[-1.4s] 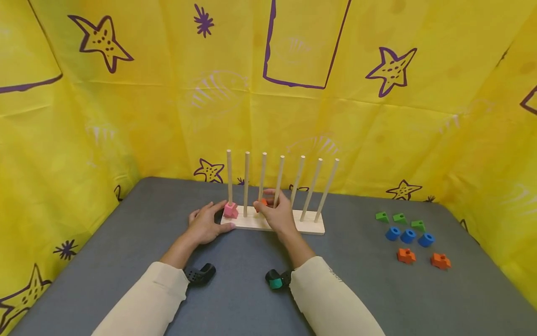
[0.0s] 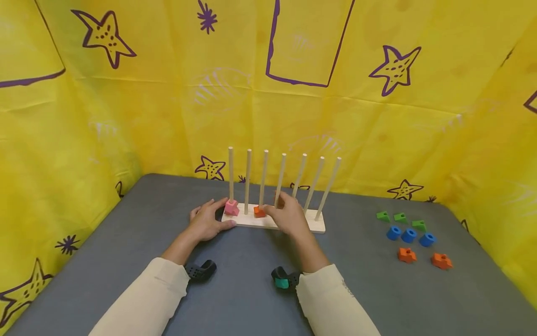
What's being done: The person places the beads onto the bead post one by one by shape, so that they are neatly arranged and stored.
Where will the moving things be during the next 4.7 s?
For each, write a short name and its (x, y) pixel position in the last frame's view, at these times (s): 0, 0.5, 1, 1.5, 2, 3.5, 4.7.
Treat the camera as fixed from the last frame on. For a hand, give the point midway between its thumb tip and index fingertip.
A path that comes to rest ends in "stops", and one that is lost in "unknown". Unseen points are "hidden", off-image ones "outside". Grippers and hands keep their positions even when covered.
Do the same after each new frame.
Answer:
orange cross-shaped bead: (407, 255) (407, 255) (407, 255) (407, 255) (407, 255) (405, 241) (384, 196)
right hand: (264, 202) (292, 193) (361, 195) (414, 222) (408, 235) (401, 237) (380, 195)

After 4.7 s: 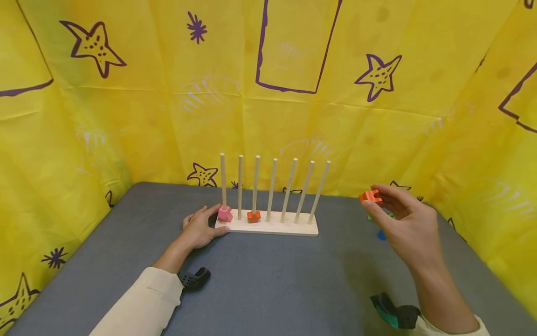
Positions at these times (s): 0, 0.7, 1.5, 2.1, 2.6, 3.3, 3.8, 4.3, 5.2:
orange cross-shaped bead: (370, 197) (318, 159) (275, 143) (259, 150) (258, 153) (256, 171) (255, 188) (254, 200) (254, 209)
right hand: (367, 196) (312, 159) (266, 141) (251, 148) (249, 151) (254, 160) (254, 178) (251, 191) (253, 201)

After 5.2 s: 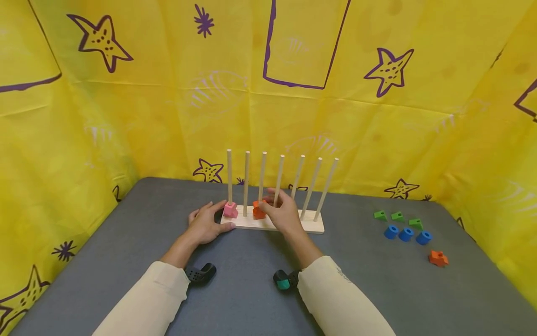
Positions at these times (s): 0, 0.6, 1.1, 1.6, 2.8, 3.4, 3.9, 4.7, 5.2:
orange cross-shaped bead: (438, 259) (438, 259) (438, 259) (438, 259) (438, 259) (438, 256) (444, 229) (399, 176) (346, 150)
right hand: (259, 197) (280, 197) (324, 199) (388, 202) (447, 242) (442, 249) (443, 222) (395, 172) (341, 144)

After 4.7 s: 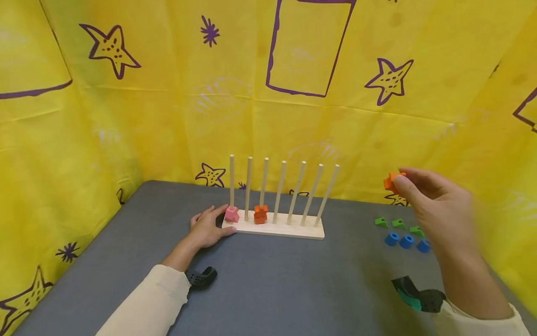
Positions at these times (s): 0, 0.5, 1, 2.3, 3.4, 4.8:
orange cross-shaped bead: (394, 182) (343, 156) (296, 144) (264, 169) (261, 202) (261, 202)
right hand: (394, 178) (341, 150) (290, 139) (259, 156) (260, 189) (391, 193)

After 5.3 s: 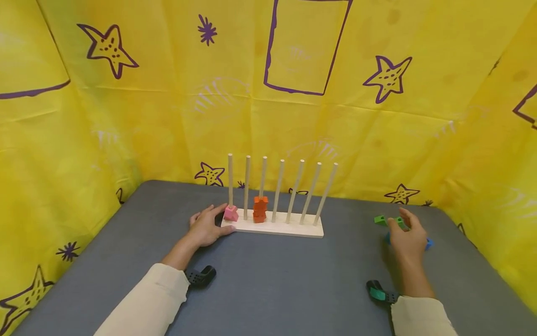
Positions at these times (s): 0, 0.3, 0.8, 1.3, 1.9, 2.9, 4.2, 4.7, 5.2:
blue cylindrical bead: (388, 238) (388, 238) (388, 238) (395, 232) (394, 234) (382, 201) (315, 149) (304, 158) (301, 167)
right hand: (397, 213) (397, 218) (401, 226) (396, 228) (391, 230) (381, 195) (309, 146) (298, 152) (298, 159)

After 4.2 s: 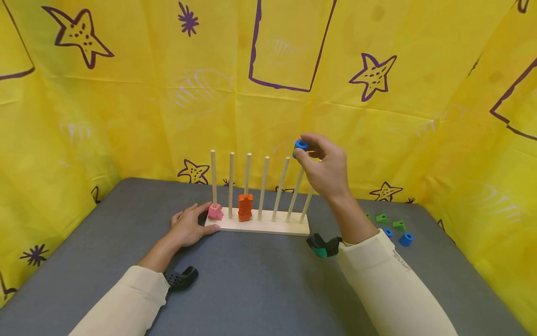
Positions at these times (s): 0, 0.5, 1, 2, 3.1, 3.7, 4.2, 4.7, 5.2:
blue cylindrical bead: (300, 147) (289, 156) (286, 165) (277, 200) (274, 218) stops
right hand: (294, 143) (284, 150) (284, 156) (277, 190) (277, 203) (315, 198) (379, 194) (389, 210) (382, 224)

